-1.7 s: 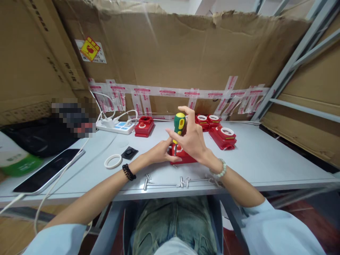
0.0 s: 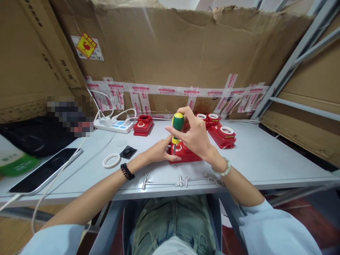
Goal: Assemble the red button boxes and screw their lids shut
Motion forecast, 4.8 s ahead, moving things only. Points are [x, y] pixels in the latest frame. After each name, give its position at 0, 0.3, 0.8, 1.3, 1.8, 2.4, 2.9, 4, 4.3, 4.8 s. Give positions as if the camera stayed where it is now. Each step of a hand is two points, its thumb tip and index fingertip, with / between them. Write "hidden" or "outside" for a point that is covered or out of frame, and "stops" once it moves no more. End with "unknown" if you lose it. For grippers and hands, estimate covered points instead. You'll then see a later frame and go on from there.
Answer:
green and yellow screwdriver: [177, 128] [178, 128] [177, 129] [178, 128] [181, 128] [180, 128] [178, 127] [177, 130] [222, 117] [212, 174]
left hand: [180, 158]/[179, 146] [180, 158]/[179, 145] [180, 159]/[179, 144] [180, 158]/[179, 144] [180, 159]/[178, 143] [180, 159]/[178, 142] [180, 159]/[178, 144] [175, 159]/[176, 142] stops
right hand: [169, 127]/[174, 115] [169, 132]/[169, 117] [170, 132]/[174, 120] [171, 132]/[175, 116] [170, 130]/[178, 118] [170, 126]/[180, 120] [170, 128]/[179, 120] [167, 132]/[175, 118] [209, 111]/[219, 106] [207, 180]/[208, 180]

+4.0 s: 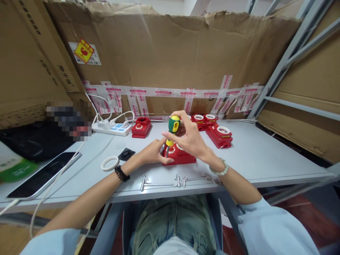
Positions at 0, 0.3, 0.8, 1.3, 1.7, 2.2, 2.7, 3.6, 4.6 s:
green and yellow screwdriver: [173, 131] [214, 117] [209, 173] [220, 166] [237, 164] [223, 162] [224, 157] [233, 138] [198, 127]
red button box with white ring: [180, 154] [180, 152] [180, 152] [180, 152] [180, 152] [180, 152] [180, 152] [180, 151] [167, 132]
small metal hammer with string: [189, 180] [189, 180] [189, 180] [200, 172] [202, 170] [202, 170] [201, 168] [202, 166] [194, 162]
left hand: [173, 160]/[174, 143] [173, 161]/[174, 140] [173, 161]/[174, 141] [174, 160]/[174, 142] [174, 160]/[174, 142] [174, 160]/[174, 142] [174, 160]/[175, 141] [176, 162]/[177, 141] [165, 139]/[159, 124]
right hand: [163, 133]/[171, 120] [202, 112]/[211, 107] [204, 179]/[205, 180] [215, 170]/[217, 173] [225, 166]/[225, 167] [215, 164]/[222, 169] [218, 158]/[221, 162] [219, 136]/[222, 140] [186, 130]/[187, 130]

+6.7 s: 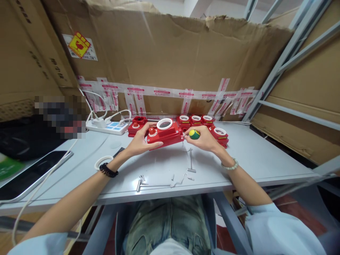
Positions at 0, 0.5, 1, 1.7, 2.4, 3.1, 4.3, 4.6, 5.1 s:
green and yellow screwdriver: [194, 135] [195, 133] [214, 123] [208, 124] [206, 123] [193, 137] [190, 143] [190, 143] [199, 129]
red button box with white ring: [165, 133] [166, 134] [166, 134] [165, 134] [164, 133] [160, 142] [158, 143] stops
left hand: [163, 143]/[159, 125] [163, 144]/[160, 125] [163, 143]/[160, 126] [164, 142]/[160, 126] [161, 140]/[157, 125] [158, 149]/[158, 134] [166, 150]/[168, 150] [167, 150]/[168, 150] [161, 150]/[169, 149]
right hand: [186, 137]/[184, 138] [184, 135]/[186, 140] [224, 105]/[218, 117] [218, 106]/[213, 117] [212, 110]/[211, 117] [192, 133]/[194, 133] [191, 135]/[199, 141] [190, 137]/[200, 141] [203, 124]/[208, 129]

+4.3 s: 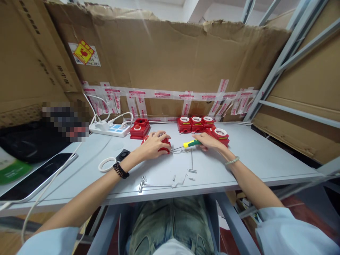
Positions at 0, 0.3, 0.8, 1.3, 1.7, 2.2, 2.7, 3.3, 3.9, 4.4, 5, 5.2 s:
green and yellow screwdriver: [191, 144] [190, 144] [200, 130] [219, 124] [195, 153] [176, 142] [198, 124] [187, 131] [203, 135] [207, 133] [184, 133] [187, 132]
red button box with white ring: [159, 144] [159, 144] [158, 144] [158, 133] [156, 133] [157, 134] [176, 144] [175, 143] [198, 141] [203, 139] [208, 138] [208, 138]
small metal hammer with string: [192, 163] [192, 163] [192, 163] [192, 163] [194, 166] [169, 140] hidden hidden hidden hidden hidden hidden
red box lid with round opening: [140, 125] [140, 125] [140, 125] [140, 125] [140, 125] [140, 125] [140, 125] [140, 125] [140, 125] [140, 125] [142, 126] [154, 130]
red box base: [140, 135] [140, 135] [140, 135] [140, 135] [140, 135] [140, 135] [140, 135] [140, 135] [140, 135] [140, 135] [143, 133] [156, 138]
left hand: [167, 151]/[169, 151] [168, 151]/[170, 151] [162, 151]/[170, 150] [162, 140]/[168, 139] [162, 140]/[168, 137] [162, 140]/[168, 139] [179, 152]/[186, 153] [168, 140]/[173, 138] [159, 141]/[161, 140] [151, 135]/[152, 129] [146, 133]/[138, 123] [154, 139]/[149, 124]
right hand: [191, 136]/[200, 141] [190, 138]/[201, 142] [203, 125]/[208, 130] [207, 121]/[214, 126] [193, 160]/[200, 157] [177, 147]/[178, 146] [190, 126]/[194, 129] [176, 136]/[177, 129] [197, 139]/[204, 134] [199, 135]/[208, 128] [180, 136]/[182, 131] [180, 135]/[183, 133]

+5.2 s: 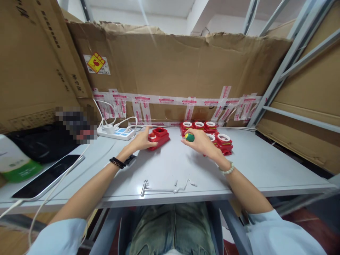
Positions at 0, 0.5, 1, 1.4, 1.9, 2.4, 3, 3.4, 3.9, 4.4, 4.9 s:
green and yellow screwdriver: [190, 137] [194, 135] [200, 130] [194, 135] [199, 134] [199, 134] [197, 139] [195, 142] stops
red box lid with round opening: [158, 135] [174, 152] [177, 130] [178, 134] [185, 132] [187, 131] [182, 134] [180, 136] stops
red box base: [159, 142] [174, 162] [172, 159] stops
white plastic ring: [112, 167] [112, 167] [112, 167] [112, 167] [112, 167] [112, 164] [173, 134] [172, 135] stops
left hand: [157, 143]/[153, 128] [164, 164]/[171, 146] [172, 147]/[172, 128] [178, 156]/[178, 132] [129, 149]/[126, 145] [121, 167]/[118, 160] [174, 139]/[175, 124] [174, 143]/[175, 125] [174, 145]/[174, 126] [174, 146]/[174, 126] [174, 144]/[172, 128]
right hand: [183, 139]/[186, 138] [184, 137]/[186, 136] [185, 132]/[186, 119] [180, 142]/[181, 127] [186, 140]/[187, 125] [186, 142]/[188, 124] [183, 149]/[184, 125] [181, 152]/[182, 127] stops

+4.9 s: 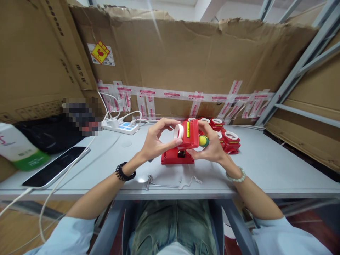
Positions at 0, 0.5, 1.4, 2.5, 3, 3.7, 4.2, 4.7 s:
left hand: [182, 141]/[180, 124] [182, 146]/[184, 118] [179, 136]/[182, 123] [179, 140]/[182, 123] [177, 135]/[179, 124] [179, 137]/[180, 125] [181, 144]/[181, 127] [184, 153]/[183, 122]
right hand: [187, 152]/[191, 123] [188, 150]/[191, 122] [187, 148]/[190, 122] [187, 148]/[190, 122] [187, 148]/[190, 122] [187, 148]/[190, 122] [188, 149]/[190, 125] [189, 144]/[192, 124]

